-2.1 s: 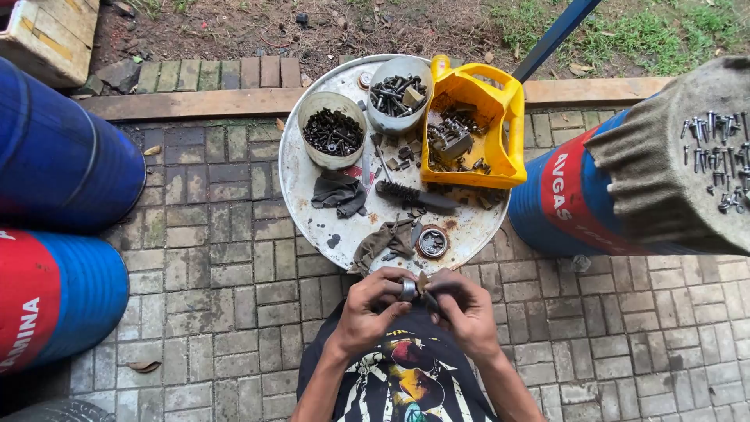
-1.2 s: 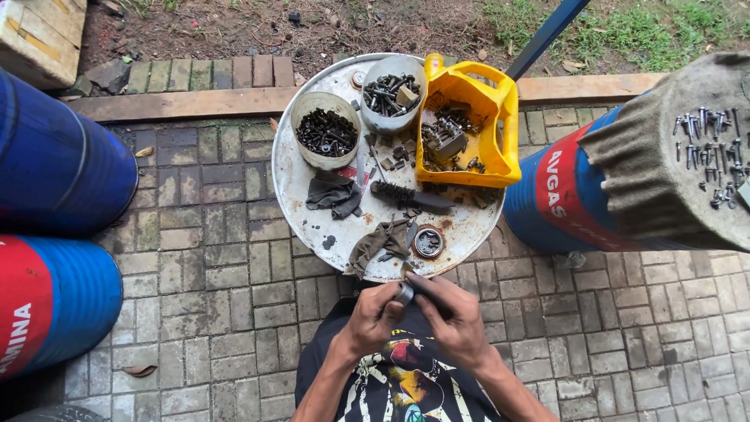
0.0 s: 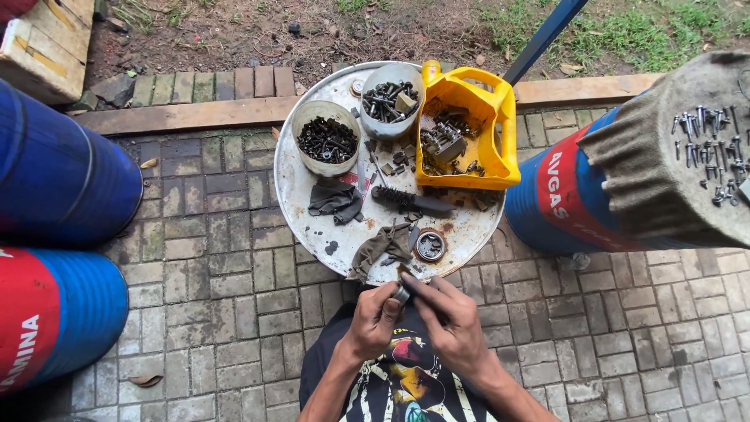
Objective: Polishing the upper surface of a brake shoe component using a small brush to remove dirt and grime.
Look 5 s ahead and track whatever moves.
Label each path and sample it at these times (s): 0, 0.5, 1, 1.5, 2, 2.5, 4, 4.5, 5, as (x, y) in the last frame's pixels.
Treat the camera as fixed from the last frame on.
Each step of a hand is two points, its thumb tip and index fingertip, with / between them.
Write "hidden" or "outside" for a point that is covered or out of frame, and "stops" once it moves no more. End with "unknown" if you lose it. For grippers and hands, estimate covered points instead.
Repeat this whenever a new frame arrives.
small shiny metal cylinder: (401, 294) (401, 295) (404, 306) (387, 302) hidden hidden hidden hidden hidden
folded dark sandpaper strip: (414, 287) (414, 287) (421, 285) (397, 302) (388, 286) (385, 290) (410, 293) (405, 302) (397, 295)
left hand: (399, 303)/(402, 313) (396, 305)/(402, 316) (400, 317)/(403, 324) (386, 290)/(396, 284) (377, 285)/(385, 243) (362, 274)/(388, 275) (405, 301)/(422, 311) (396, 299)/(416, 311) (372, 277)/(396, 288)
right hand: (416, 303)/(403, 274) (414, 307)/(402, 276) (420, 296)/(417, 280) (395, 315)/(395, 292) (394, 300)/(382, 267) (394, 317)/(383, 273) (423, 315)/(405, 275) (413, 324)/(399, 283) (412, 318)/(398, 281)

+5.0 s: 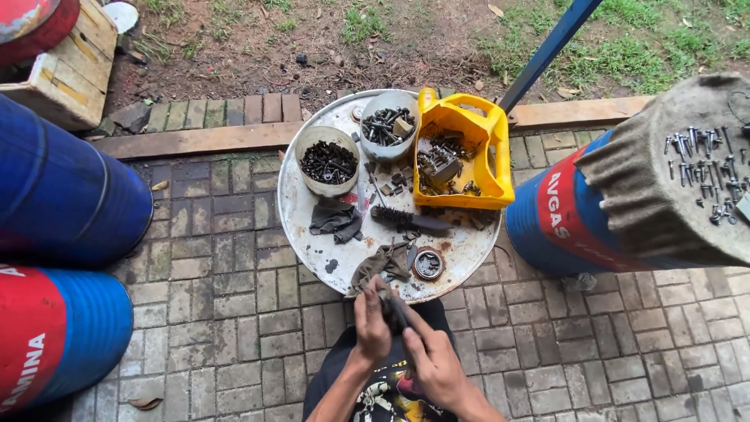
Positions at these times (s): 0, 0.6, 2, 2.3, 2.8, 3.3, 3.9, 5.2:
small shiny metal cylinder: hidden (401, 305) (402, 300) (399, 301) (405, 294) (401, 288) stops
folded dark sandpaper strip: (394, 311) (436, 283) (412, 292) (412, 290) (419, 289) (418, 296) stops
left hand: (369, 292)/(392, 304) (387, 293)/(408, 302) (393, 293)/(401, 286) (390, 292)/(399, 288) (396, 292)/(403, 289) (389, 278)/(401, 279) (385, 277)/(399, 281) (390, 273)/(399, 282)
right hand: (408, 333)/(395, 297) (445, 307)/(439, 293) (415, 299)/(421, 309) (413, 298)/(419, 311) (421, 292)/(423, 306) (419, 290)/(421, 304) (419, 289)/(424, 306) (415, 286)/(416, 299)

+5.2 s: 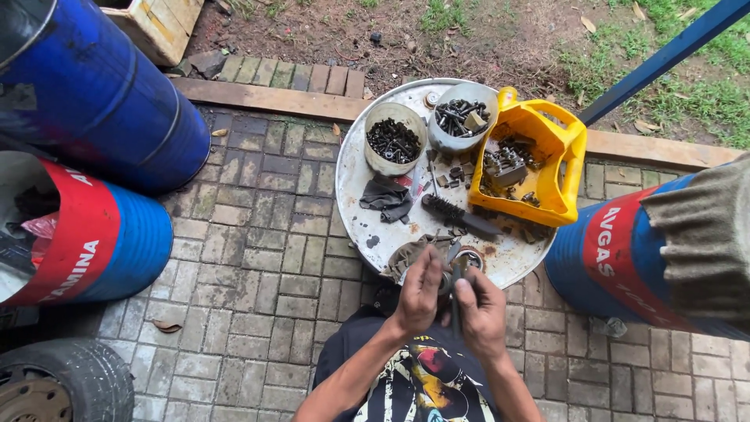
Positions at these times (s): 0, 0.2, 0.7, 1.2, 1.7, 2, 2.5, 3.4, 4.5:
small shiny metal cylinder: (444, 282) (451, 284) (433, 273) (435, 273) (428, 270) (428, 269) (436, 270) (450, 245) (471, 236)
folded dark sandpaper strip: (457, 293) (461, 295) (438, 292) (448, 284) (442, 286) (449, 282) (453, 279) (476, 265) (491, 237)
left hand: (439, 264)/(444, 275) (447, 274)/(450, 280) (430, 254)/(440, 264) (428, 254)/(446, 267) (414, 251)/(432, 258) (411, 243)/(434, 255) (428, 255)/(440, 257) (443, 242)/(448, 234) (475, 237)/(472, 225)
right hand: (458, 283)/(455, 297) (464, 276)/(455, 286) (440, 286)/(434, 293) (452, 266)/(442, 283) (445, 270)/(443, 295) (452, 267)/(442, 285) (450, 280)/(451, 272) (470, 266)/(468, 263) (482, 254)/(481, 233)

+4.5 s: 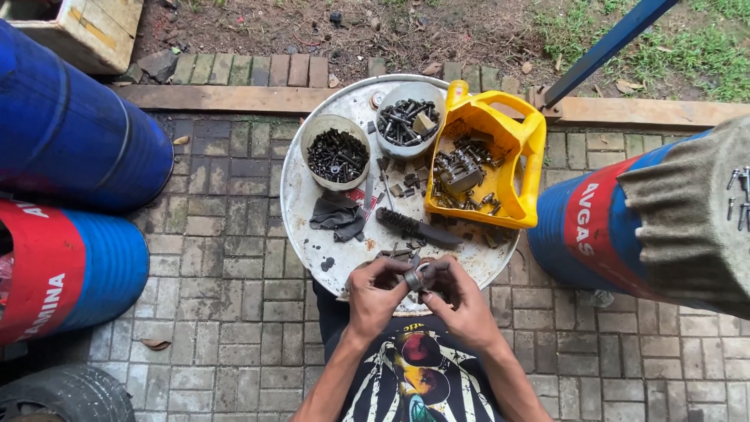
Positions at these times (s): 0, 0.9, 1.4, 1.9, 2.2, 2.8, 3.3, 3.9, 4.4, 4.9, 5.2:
small shiny metal cylinder: (412, 280) (422, 278) (424, 279) (421, 279) (415, 282) (407, 267) (408, 272) (409, 288) (412, 294) stops
left hand: (416, 281)/(413, 268) (422, 276)/(421, 271) (414, 280)/(415, 284) (414, 282)/(413, 275) (410, 276)/(408, 277) (413, 259)/(416, 257) (410, 269)/(410, 276) (413, 294)/(409, 295) (418, 299)/(407, 298) (421, 301)/(410, 299) (425, 302)/(412, 300)
right hand: (425, 299)/(424, 275) (423, 286)/(429, 286) (428, 287)/(435, 292) (425, 284)/(432, 290) (420, 274)/(424, 283) (444, 266)/(431, 268) (424, 274)/(423, 271) (426, 287)/(430, 287) (421, 286)/(423, 283) (426, 288)/(431, 291) (426, 286)/(431, 291)

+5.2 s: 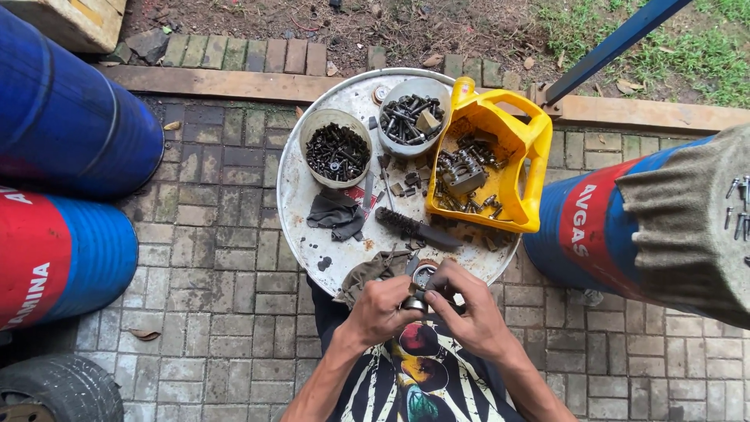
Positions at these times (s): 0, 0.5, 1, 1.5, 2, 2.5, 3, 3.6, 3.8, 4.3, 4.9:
small shiny metal cylinder: (412, 302) (410, 299) (407, 296) (426, 277) (408, 279) (402, 270) (408, 275) hidden hidden hidden (417, 291)
folded dark sandpaper strip: (429, 288) (418, 293) (452, 284) (449, 283) (428, 288) (411, 286) (425, 302) (424, 303) (422, 299) (428, 307) (444, 265)
left hand: (425, 311)/(410, 307) (443, 320)/(424, 324) (419, 293)/(405, 297) (422, 295)/(425, 281) (394, 266)/(418, 278) (386, 264)/(415, 276) (403, 275)/(418, 280) (409, 275)/(428, 281) (404, 267)/(425, 277) (417, 278)/(434, 292) (403, 277)/(418, 299)
right hand: (427, 295)/(431, 299) (418, 297)/(422, 301) (453, 280)/(444, 273) (424, 290)/(430, 271) (428, 291)/(417, 283) (411, 287)/(415, 283) (421, 280)/(423, 290) (424, 280)/(425, 294) (416, 292)/(425, 302) (428, 288)/(430, 298) (447, 245)/(439, 252)

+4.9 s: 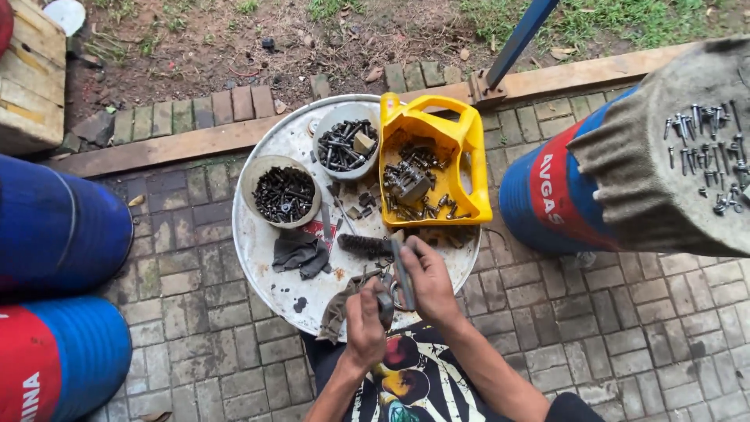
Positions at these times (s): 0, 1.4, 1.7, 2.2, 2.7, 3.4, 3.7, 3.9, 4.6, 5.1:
small shiny metal cylinder: (384, 305) (375, 295) (378, 292) (384, 295) (383, 295) (387, 296) (382, 294) (386, 292) (379, 291) (379, 296)
folded dark sandpaper strip: (403, 272) (389, 320) (394, 314) (409, 295) (399, 313) (401, 301) (397, 307) (400, 293) (388, 315) (393, 313)
left hand: (366, 295)/(389, 311) (357, 285)/(385, 292) (359, 281)/(387, 292) (365, 281)/(393, 302) (365, 282)/(394, 298) (375, 283)/(401, 301) (369, 280)/(398, 296) (375, 281)/(394, 304) (365, 277)/(390, 292) (367, 282)/(395, 300)
right hand: (400, 252)/(397, 260) (383, 299)/(397, 308) (390, 291)/(401, 301) (409, 271)/(403, 282) (393, 289)/(402, 302) (394, 280)/(398, 293) (390, 286)/(398, 298) (393, 271)/(396, 283) (385, 301)/(398, 309) (390, 295)/(401, 304)

